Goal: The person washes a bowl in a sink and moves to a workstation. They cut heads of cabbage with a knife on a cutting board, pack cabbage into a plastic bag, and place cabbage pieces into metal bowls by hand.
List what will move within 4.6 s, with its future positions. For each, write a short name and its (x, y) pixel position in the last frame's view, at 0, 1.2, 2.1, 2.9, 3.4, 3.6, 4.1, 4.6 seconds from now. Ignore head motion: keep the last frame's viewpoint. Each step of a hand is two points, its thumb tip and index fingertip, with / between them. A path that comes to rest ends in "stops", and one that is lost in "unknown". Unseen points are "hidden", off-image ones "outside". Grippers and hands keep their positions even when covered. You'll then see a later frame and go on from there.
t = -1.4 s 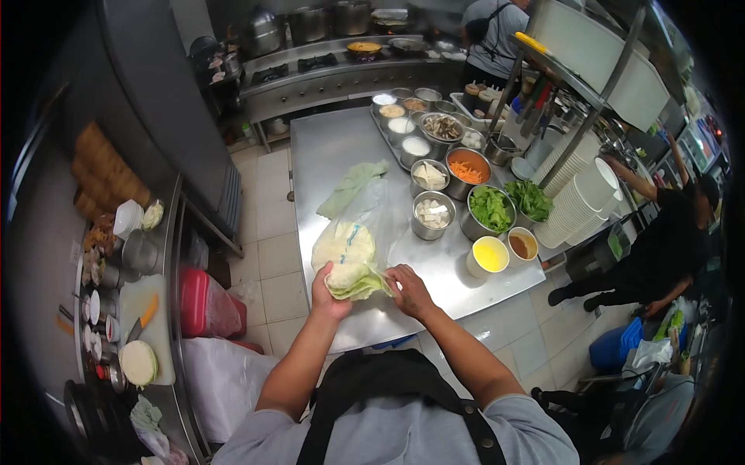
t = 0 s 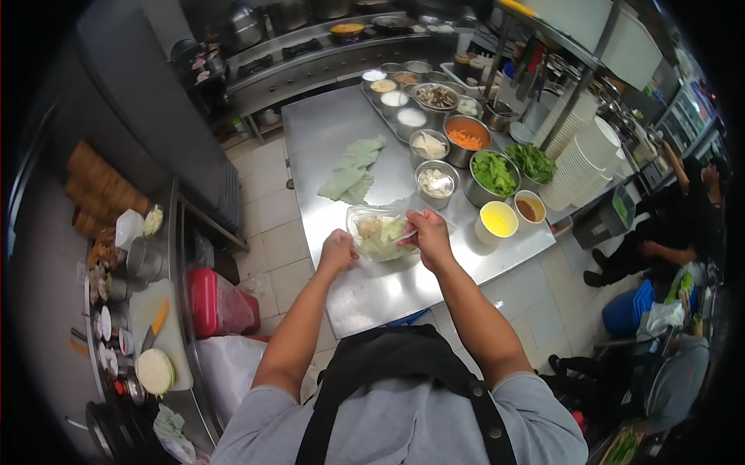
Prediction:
cabbage in clear plastic bag: (380, 235) (483, 325) (589, 403) (677, 324) (650, 250) (637, 235) (617, 235) (593, 264)
left hand: (349, 236)/(352, 242) (469, 344)/(469, 297) (604, 404)/(600, 399) (687, 298)/(687, 298) (638, 245)/(641, 244) (635, 239)/(635, 239) (614, 241)/(614, 244) (584, 265)/(576, 267)
right hand: (413, 208)/(414, 219) (409, 323)/(426, 319) (609, 410)/(610, 408) (683, 302)/(682, 297) (650, 251)/(655, 246) (642, 240)/(643, 240) (620, 244)/(620, 239) (603, 268)/(602, 270)

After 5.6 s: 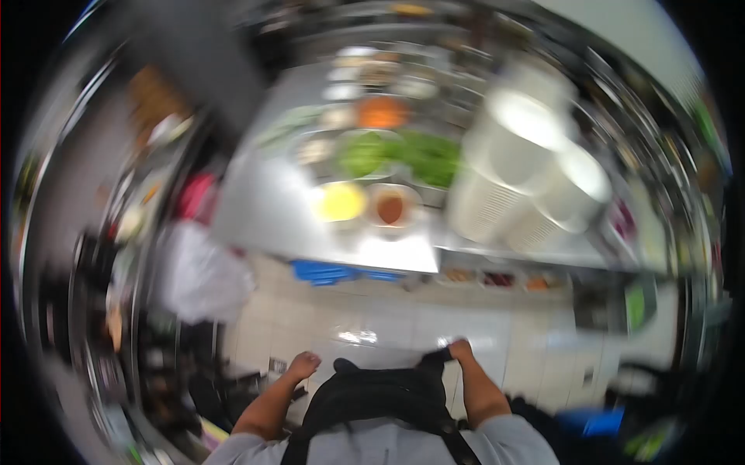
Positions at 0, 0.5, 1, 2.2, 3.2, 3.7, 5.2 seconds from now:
orange-handled knife: hidden (142, 200) (142, 200) (132, 201) (140, 185) (135, 186) (133, 188)
left hand: (319, 360)/(317, 362) (220, 355)/(223, 355) (176, 325)/(180, 328) (129, 231)/(128, 238) (131, 224)/(135, 226) stops
right hand: (445, 350)/(450, 352) (272, 311)/(280, 304) (197, 279)/(201, 274) (142, 197)/(139, 190) (146, 176)/(149, 174) (142, 173)/(145, 171) (139, 176)/(142, 174)

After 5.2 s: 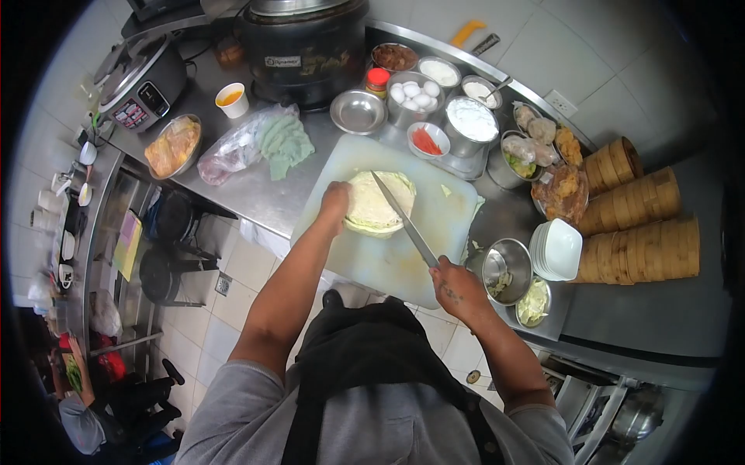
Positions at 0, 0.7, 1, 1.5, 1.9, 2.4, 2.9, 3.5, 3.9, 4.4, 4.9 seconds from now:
orange-handled knife: (414, 235) (394, 219) (390, 211) (420, 226) (429, 228) (425, 226) (418, 226) (398, 204) (393, 203) (383, 197) (437, 229)
left hand: (346, 185)/(349, 186) (345, 190)/(349, 191) (350, 188)/(341, 189) (356, 192)/(338, 176) (350, 185)/(337, 179) (354, 167)/(352, 169) (353, 166)/(351, 173) (345, 175)/(344, 179) (349, 181)/(349, 185) (357, 186)/(341, 184) (344, 212)/(329, 202)
right hand: (435, 271)/(444, 274) (405, 254)/(413, 257) (399, 243)/(407, 247) (431, 259)/(436, 259) (445, 264)/(451, 273) (442, 258)/(449, 266) (434, 254)/(442, 263) (402, 227)/(410, 235) (397, 223)/(404, 230) (395, 220)/(402, 225) (439, 260)/(449, 259)

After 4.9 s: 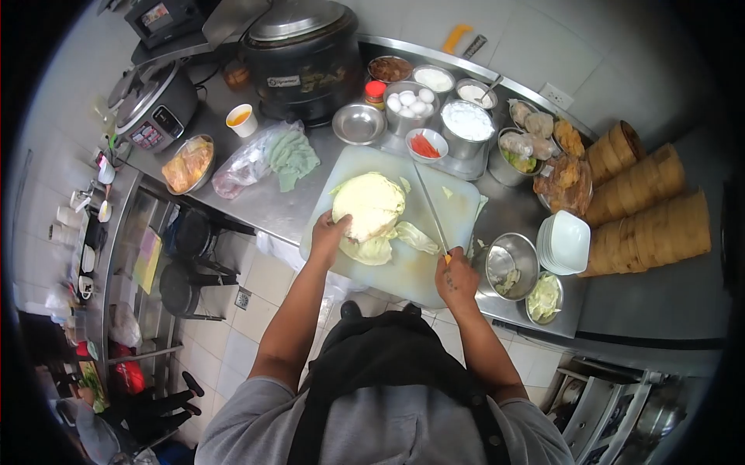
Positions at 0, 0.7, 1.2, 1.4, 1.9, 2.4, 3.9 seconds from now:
halved cabbage head: (368, 206) (369, 212) (347, 197) (339, 192) (326, 206) (345, 210) (375, 216)
orange-handled knife: (439, 229) (449, 246) stops
cabbage core wedge with leaves: hidden hidden (410, 209) (449, 213) (548, 360) (499, 360) hidden
left hand: (348, 217)/(335, 210) (369, 192)/(355, 196) (334, 177)/(358, 173) (328, 178)/(350, 178) (321, 194)/(351, 199) (341, 201)/(364, 203) (410, 145)/(399, 134)
right hand: (441, 258)/(452, 256) (371, 223)/(398, 203) (399, 203)/(409, 183) (452, 206)/(455, 187) (573, 384)/(575, 343) (505, 375)/(509, 362) (424, 385)/(420, 385)

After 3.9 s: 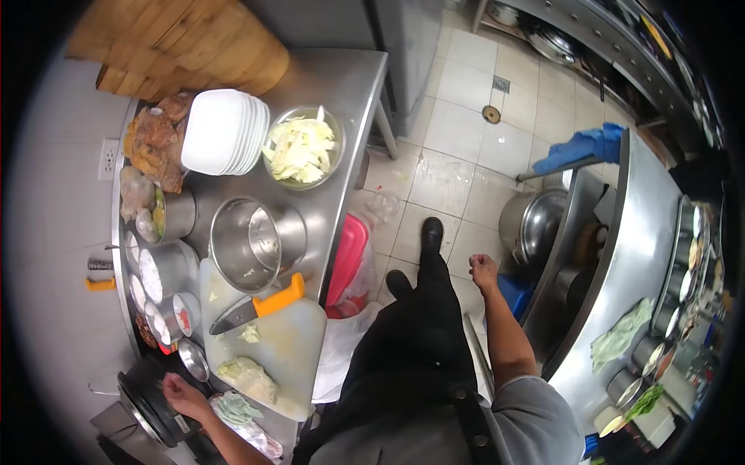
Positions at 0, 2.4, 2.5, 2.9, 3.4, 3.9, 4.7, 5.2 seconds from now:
crumpled clear plastic scrap: (375, 209) hidden (332, 157) hidden hidden hidden hidden hidden
trash bin with plastic liner: hidden (362, 143) (362, 143) (357, 149) (382, 165) (384, 175) stops
small white scrap: hidden hidden hidden hidden hidden hidden (440, 192) (384, 168)

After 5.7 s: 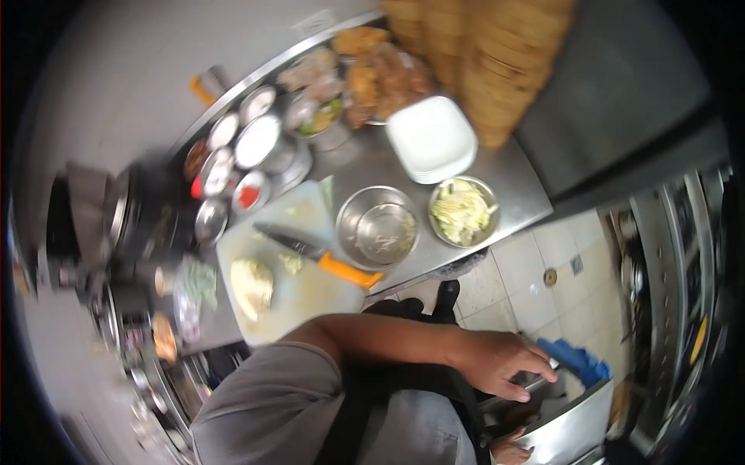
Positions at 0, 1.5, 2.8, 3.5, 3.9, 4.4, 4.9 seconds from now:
halved cabbage head: (251, 287) (230, 303) (251, 291) (251, 291) (259, 280) (257, 294) (254, 295)
loose cabbage leaf scraps: hidden hidden (456, 281) (305, 298) hidden hidden hidden
left hand: (519, 401)/(547, 381) (219, 294)/(234, 275) (237, 288)/(230, 277) (303, 309)/(290, 299) (266, 301)/(233, 275) (247, 322)/(220, 282) (262, 243)/(255, 238)
right hand: (535, 415)/(545, 429) (263, 320)/(237, 306) (456, 279)/(458, 276) (307, 282)/(302, 280) (320, 274)/(317, 265) (334, 299)/(336, 276) (321, 305)/(321, 289)

